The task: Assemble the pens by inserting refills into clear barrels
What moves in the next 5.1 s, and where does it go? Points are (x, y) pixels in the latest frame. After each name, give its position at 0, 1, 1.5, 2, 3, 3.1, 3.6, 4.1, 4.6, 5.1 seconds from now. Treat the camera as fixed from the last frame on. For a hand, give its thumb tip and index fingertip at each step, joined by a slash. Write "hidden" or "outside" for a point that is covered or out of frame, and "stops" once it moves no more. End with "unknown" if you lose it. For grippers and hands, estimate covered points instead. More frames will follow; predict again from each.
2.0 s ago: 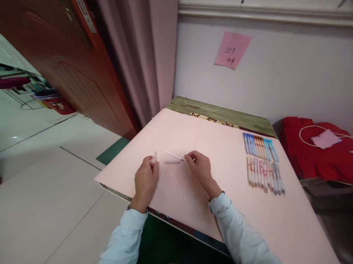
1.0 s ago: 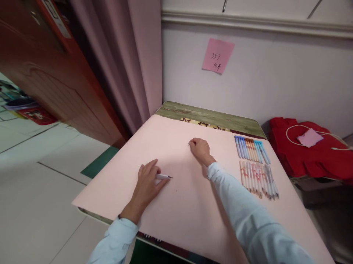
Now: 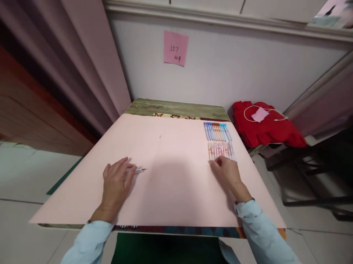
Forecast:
clear patterned pen barrel: (210, 151) (209, 151) (166, 147) (167, 143) (162, 143) (162, 143) (163, 143) (155, 142) (128, 148) (86, 158)
white pen refill: hidden hidden hidden hidden hidden hidden hidden hidden (147, 152) (113, 164)
left hand: (134, 169)/(135, 168) (186, 170)/(186, 176) (169, 145)/(172, 145) (172, 145)/(176, 146) (167, 145)/(168, 144) (168, 145)/(169, 144) (168, 144)/(169, 144) (161, 143)/(162, 142) (136, 145)/(137, 146) (101, 156)/(101, 157)
right hand: (213, 161)/(216, 165) (212, 156)/(218, 159) (175, 152)/(175, 159) (176, 149)/(176, 159) (175, 150)/(174, 155) (178, 146)/(173, 157) (176, 149)/(174, 157) (173, 154)/(175, 155) (179, 152)/(178, 155) (142, 167)/(141, 167)

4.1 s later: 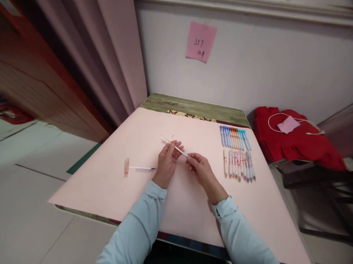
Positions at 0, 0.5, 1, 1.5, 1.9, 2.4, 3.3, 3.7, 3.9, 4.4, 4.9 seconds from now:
clear patterned pen barrel: (168, 142) (140, 144) (100, 150) (119, 145) (134, 157) stops
white pen refill: hidden (159, 153) (123, 161) (133, 161) (136, 170) (145, 165) stops
clear patterned pen barrel: (225, 164) (225, 164) (225, 164) (225, 164) (225, 164) (227, 163) (186, 149) (173, 146) (170, 144) (168, 143) (164, 142)
left hand: (174, 143)/(175, 142) (149, 142)/(150, 143) (115, 149)/(115, 149) (129, 149)/(129, 147) (132, 163)/(131, 167) (134, 161)/(131, 162) (183, 150)/(189, 150) (175, 149)/(178, 148) (174, 148)/(176, 149) (173, 145)/(172, 146) (169, 144)/(169, 144)
right hand: (187, 157)/(187, 158) (192, 156)/(191, 158) (152, 165)/(151, 165) (153, 159)/(152, 160) (156, 163)/(154, 167) (228, 159)/(228, 161) (187, 157)/(185, 161) (182, 155)/(175, 164) (177, 156)/(174, 163) (180, 155)/(179, 161) (178, 157)/(181, 156)

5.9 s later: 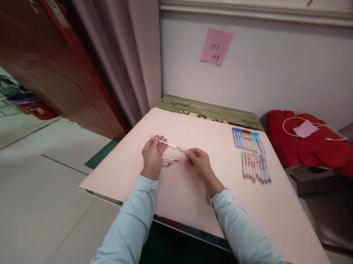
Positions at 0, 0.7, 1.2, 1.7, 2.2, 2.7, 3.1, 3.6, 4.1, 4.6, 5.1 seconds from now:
clear patterned pen barrel: (153, 137) (148, 134) (161, 148) (160, 145) (157, 147) stops
white pen refill: (170, 145) (164, 145) (170, 153) stops
clear patterned pen barrel: (243, 165) (243, 165) (243, 165) (243, 165) (243, 165) (235, 150) (201, 143) (202, 140) (199, 138) (196, 139) (196, 137)
left hand: (157, 136)/(158, 137) (155, 134)/(154, 135) (159, 151)/(158, 154) (160, 150)/(159, 151) (193, 146)/(192, 146) (216, 155)/(216, 155) (203, 144)/(206, 144) (206, 145)/(210, 144) (207, 143)/(210, 145) (203, 142)/(204, 143) (203, 140)/(203, 139)
right hand: (187, 152)/(188, 154) (171, 150)/(171, 148) (181, 154)/(178, 156) (186, 157)/(184, 157) (244, 166)/(248, 169) (235, 161)/(235, 165) (206, 152)/(205, 156) (208, 148)/(206, 156) (213, 145)/(204, 156) (209, 146)/(204, 154) (209, 148)/(209, 151)

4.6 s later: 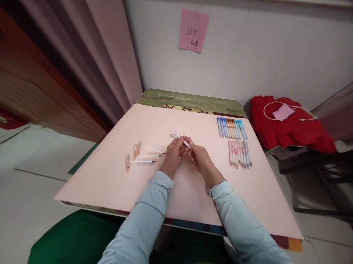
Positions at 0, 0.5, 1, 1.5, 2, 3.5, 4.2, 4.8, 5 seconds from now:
clear patterned pen barrel: (176, 134) (176, 132) (169, 133) (131, 133) (124, 137) (143, 145) stops
white pen refill: hidden hidden hidden (156, 140) (151, 145) (157, 149) stops
clear patterned pen barrel: (231, 153) (231, 153) (231, 153) (231, 153) (231, 153) (231, 153) (216, 144) (155, 143) (154, 141)
left hand: (184, 137)/(185, 137) (184, 134)/(185, 134) (178, 135)/(179, 135) (145, 135)/(144, 136) (140, 137)/(140, 139) (144, 152)/(137, 154) (166, 157)/(164, 160) (156, 144)/(161, 142) (157, 144)/(161, 141)
right hand: (190, 140)/(187, 149) (190, 142)/(192, 145) (184, 146)/(188, 145) (169, 147)/(171, 150) (160, 146)/(160, 143) (191, 142)/(193, 144) (216, 152)/(219, 154) (162, 148)/(160, 158) (161, 148)/(162, 158)

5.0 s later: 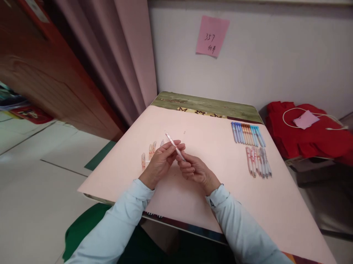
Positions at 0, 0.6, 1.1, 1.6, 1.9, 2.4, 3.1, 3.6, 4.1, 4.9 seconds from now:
clear patterned pen barrel: (172, 142) (168, 141) (166, 141) (163, 142) (163, 142) (152, 141) (136, 137) (144, 135) (155, 146) (158, 148)
white pen refill: hidden hidden hidden hidden hidden (171, 148) (159, 145) (173, 144) (172, 151) (174, 147)
clear pink-patterned pen barrel: (249, 161) (249, 161) (249, 161) (249, 161) (249, 161) (249, 161) (249, 161) (249, 161) (249, 161) (249, 154)
left hand: (176, 146)/(179, 143) (175, 145)/(175, 145) (175, 146)/(175, 145) (171, 145)/(171, 143) (171, 145)/(171, 143) (159, 142)/(159, 140) (144, 138)/(143, 137) (154, 141)/(152, 140) (160, 150)/(155, 148) (176, 157)/(178, 158)
right hand: (179, 150)/(180, 160) (182, 147)/(178, 159) (179, 151)/(181, 158) (179, 153)/(182, 155) (180, 151)/(180, 157) (182, 152)/(183, 155) (178, 145)/(176, 145) (177, 149)/(175, 149) (176, 147)/(177, 148) (253, 162)/(256, 164)

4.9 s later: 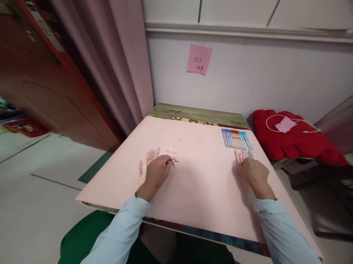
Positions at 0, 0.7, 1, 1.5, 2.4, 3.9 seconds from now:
clear pink-patterned pen barrel: (237, 156) (191, 139) (188, 136) (188, 137) (184, 137) (167, 134)
left hand: (171, 161)/(173, 162) (193, 144)/(194, 143) (191, 143)/(193, 143) (191, 144)/(192, 145) (188, 143)/(190, 142) (173, 137)/(173, 138)
right hand: (242, 164)/(245, 166) (197, 148)/(194, 153) (196, 147)/(190, 154) (192, 150)/(191, 156) (196, 146)/(192, 154) (195, 152)/(196, 154)

